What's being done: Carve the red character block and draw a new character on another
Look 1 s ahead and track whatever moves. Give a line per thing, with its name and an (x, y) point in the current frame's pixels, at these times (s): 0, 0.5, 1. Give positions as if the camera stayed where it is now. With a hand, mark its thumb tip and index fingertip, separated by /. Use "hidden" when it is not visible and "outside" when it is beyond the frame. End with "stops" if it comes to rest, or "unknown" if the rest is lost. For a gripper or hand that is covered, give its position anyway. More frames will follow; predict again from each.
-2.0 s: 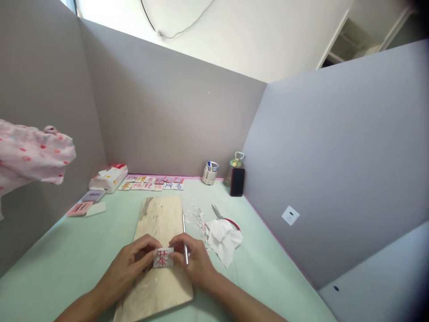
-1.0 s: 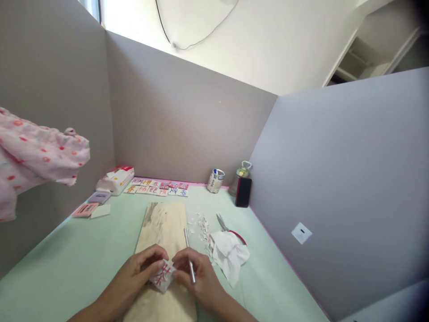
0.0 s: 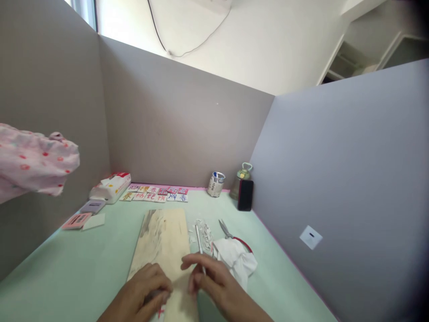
white block with red character: (160, 309) (152, 291) (153, 289)
silver craft knife: (200, 246) (192, 252) (180, 268)
left hand: (167, 297)/(170, 300) (148, 307)/(163, 267) (140, 309)/(162, 262)
right hand: (197, 280)/(183, 265) (198, 266)/(192, 240) (188, 275)/(178, 268)

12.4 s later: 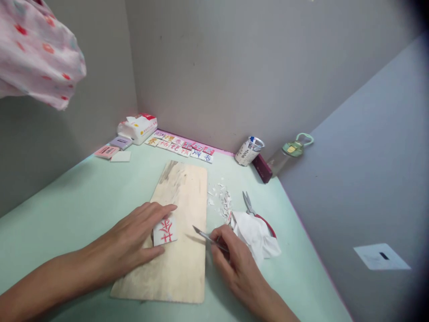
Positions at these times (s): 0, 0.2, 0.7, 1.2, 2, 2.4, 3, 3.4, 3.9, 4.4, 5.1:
white block with red character: (164, 230) (165, 231) (166, 232) (167, 237) (168, 240) stops
silver craft knife: (210, 240) (204, 240) (192, 245) (197, 247) (196, 247) (194, 246) (193, 246) (191, 255) (193, 253) (193, 254) (193, 264)
left hand: (159, 238)/(175, 211) (160, 237)/(176, 210) (160, 238)/(178, 211) (159, 240)/(180, 216) (164, 243)/(182, 219) (164, 244)/(182, 218) (163, 242)/(181, 218) (161, 243)/(180, 216) (162, 244)/(180, 216) (163, 244)/(180, 216) (168, 249)/(183, 222)
right hand: (218, 245)/(213, 249) (215, 246)/(202, 241) (205, 258)/(192, 253) (209, 250)/(194, 247) (205, 246)/(194, 248) (205, 245)/(197, 254) (206, 247)/(202, 261) (195, 277)/(185, 260) (199, 267)/(189, 254) (201, 266)/(191, 258) (209, 272)/(194, 262)

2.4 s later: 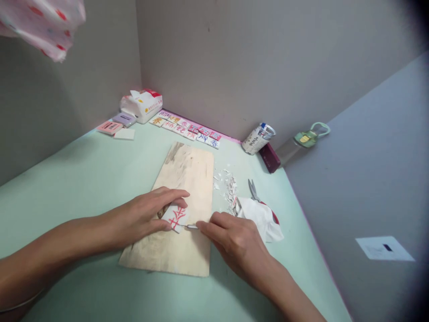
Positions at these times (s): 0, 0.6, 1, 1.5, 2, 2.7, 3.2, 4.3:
silver craft knife: (196, 227) (194, 227) (193, 235) (194, 233) (195, 234) (195, 242) stops
left hand: (169, 221)/(188, 198) (169, 220)/(187, 197) (167, 220)/(186, 196) (168, 221)/(186, 196) (168, 221)/(186, 196) (174, 226)/(190, 202) stops
right hand: (211, 224)/(203, 232) (213, 226)/(208, 239) (203, 252)/(192, 236) (207, 244)/(197, 231) (210, 242)/(199, 235) (218, 249)/(202, 239) (213, 251)/(199, 240) (213, 258)/(195, 244)

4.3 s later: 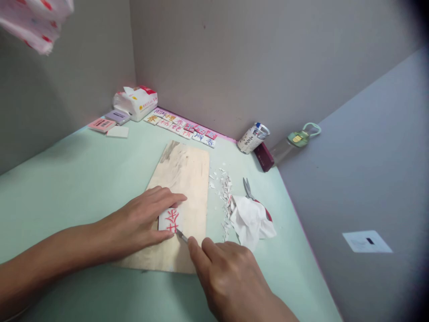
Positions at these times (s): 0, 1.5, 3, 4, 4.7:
silver craft knife: (187, 241) (191, 240) (194, 238) stops
right hand: (207, 256)/(190, 243) (208, 249)/(193, 243) (208, 242)/(198, 240) (212, 231)/(199, 237) (209, 239)/(197, 234)

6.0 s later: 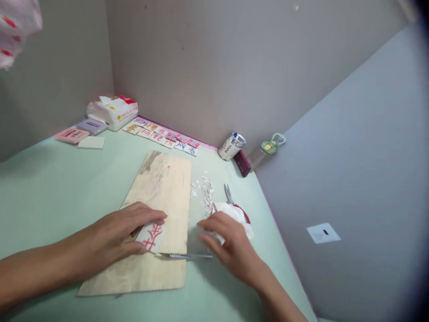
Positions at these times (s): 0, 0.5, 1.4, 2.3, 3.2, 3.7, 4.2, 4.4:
smartphone in dark red case: (242, 163) (242, 163) (241, 173) (243, 175) (235, 164) stops
right hand: (202, 229)/(199, 226) (250, 170)/(254, 168) (242, 188)/(245, 183) (244, 186)/(248, 182) (235, 185)/(236, 191) (229, 181)/(233, 180) (234, 169)/(240, 167) (235, 169)/(241, 168)

